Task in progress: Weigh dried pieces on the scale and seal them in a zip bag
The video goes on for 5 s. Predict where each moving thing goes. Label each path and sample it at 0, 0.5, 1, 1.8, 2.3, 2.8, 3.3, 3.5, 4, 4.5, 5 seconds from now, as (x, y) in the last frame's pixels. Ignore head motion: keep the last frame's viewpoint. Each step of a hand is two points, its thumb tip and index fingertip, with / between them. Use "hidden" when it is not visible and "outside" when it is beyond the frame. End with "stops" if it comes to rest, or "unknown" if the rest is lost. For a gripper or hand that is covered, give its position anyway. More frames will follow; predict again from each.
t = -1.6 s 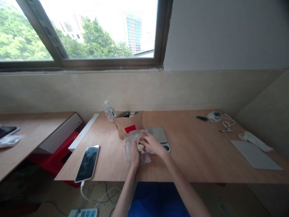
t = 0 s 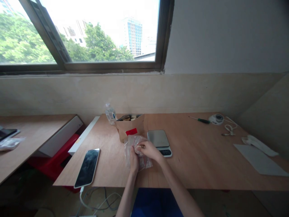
clear zip bag: (137, 148) (138, 147) (139, 147) (142, 147) (146, 147) (139, 152) (142, 153) stops
bunch of pale dried pieces: (140, 148) (133, 112) (129, 117) (129, 119) (129, 119) (129, 119) (129, 119) (129, 119) hidden hidden hidden
left hand: (132, 147)/(138, 144) (131, 146)/(139, 144) (131, 146)/(138, 142) (137, 145)/(140, 141) (140, 139)/(143, 139) (130, 141)/(132, 143) (139, 149)/(139, 142) stops
right hand: (137, 148)/(136, 150) (134, 115)/(132, 112) (133, 117)/(130, 117) (143, 134)/(147, 129) (153, 134)/(150, 131) (148, 138)/(145, 138) (155, 144)/(153, 140) (172, 146)/(170, 142) (174, 150)/(171, 148) (168, 153)/(163, 152) (173, 152)/(168, 148)

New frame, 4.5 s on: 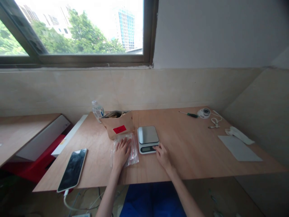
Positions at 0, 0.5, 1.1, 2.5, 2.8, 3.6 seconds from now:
right hand: (157, 149)/(153, 148) (162, 147)/(157, 144) (162, 146)/(159, 140) (115, 113)/(115, 113) (115, 117)/(117, 117) (115, 122)/(113, 122)

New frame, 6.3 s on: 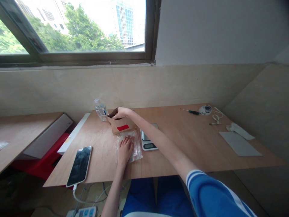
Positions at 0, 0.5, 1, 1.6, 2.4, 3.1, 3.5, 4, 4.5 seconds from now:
bunch of tan dried slices: hidden (119, 106) (147, 136) stops
bunch of pale dried slices: hidden hidden hidden hidden hidden hidden hidden (123, 105) (154, 134)

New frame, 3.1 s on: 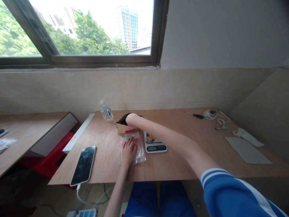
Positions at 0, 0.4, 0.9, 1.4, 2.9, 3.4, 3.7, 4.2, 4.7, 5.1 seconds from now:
clear zip bag: (140, 150) (140, 150) (140, 150) (140, 150) (136, 147) (140, 137) (149, 143) (143, 138) (147, 140) (146, 143)
bunch of pale dried slices: hidden hidden (130, 106) (159, 137) (161, 137) (161, 137) (161, 137) (160, 137) (161, 134) (154, 138)
left hand: (134, 145)/(137, 140) (135, 145)/(136, 140) (134, 145)/(136, 140) (134, 145)/(137, 140) (139, 145)/(139, 147) (147, 146)/(146, 148) (141, 146)/(140, 150) (140, 142)/(140, 143) (144, 141)/(144, 144) (142, 141)/(142, 145)

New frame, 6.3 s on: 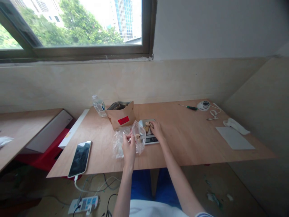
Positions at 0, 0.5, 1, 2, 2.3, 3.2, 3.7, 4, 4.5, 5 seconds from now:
clear zip bag: (138, 136) (139, 136) (138, 136) (138, 133) (139, 132) (146, 137) (148, 140) (146, 142) (145, 138) (147, 140)
bunch of tan dried slices: (148, 127) (140, 129) (137, 134) (138, 131) (139, 132) (146, 140) (148, 143) (147, 146) (147, 139) (148, 141)
left hand: (133, 135)/(132, 139) (134, 135)/(134, 139) (132, 135)/(132, 138) (133, 131)/(134, 135) (131, 131)/(132, 135) (138, 132)/(141, 131) (140, 133)/(142, 131) (136, 133)/(138, 132) (131, 132)/(133, 132) (132, 132)/(134, 133)
right hand: (151, 126)/(149, 123) (145, 129)/(143, 126) (150, 128)/(144, 126) (141, 133)/(140, 125) (140, 141)/(146, 126) (157, 132)/(150, 127) (156, 135)/(151, 131) (154, 138)/(154, 138) (158, 132)/(154, 130) (162, 132)/(156, 131)

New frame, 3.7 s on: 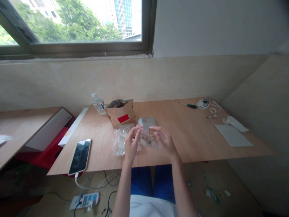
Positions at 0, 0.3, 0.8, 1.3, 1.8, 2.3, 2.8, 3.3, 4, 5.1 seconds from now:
left hand: (139, 131)/(142, 129) (136, 130)/(138, 130) (131, 129)/(133, 130) (131, 130)/(134, 131) (136, 131)/(137, 132) (133, 131)/(133, 131) (131, 131)/(131, 131) (134, 132)/(133, 133) (139, 132)/(140, 134) (139, 133)/(138, 132)
right hand: (156, 132)/(151, 129) (153, 135)/(153, 135) (157, 130)/(154, 128) (162, 129)/(156, 129) (167, 128)/(163, 129) (167, 129)/(163, 129) (162, 130)/(160, 130) (165, 130)/(165, 131) (164, 128)/(163, 127) (163, 129)/(162, 129)

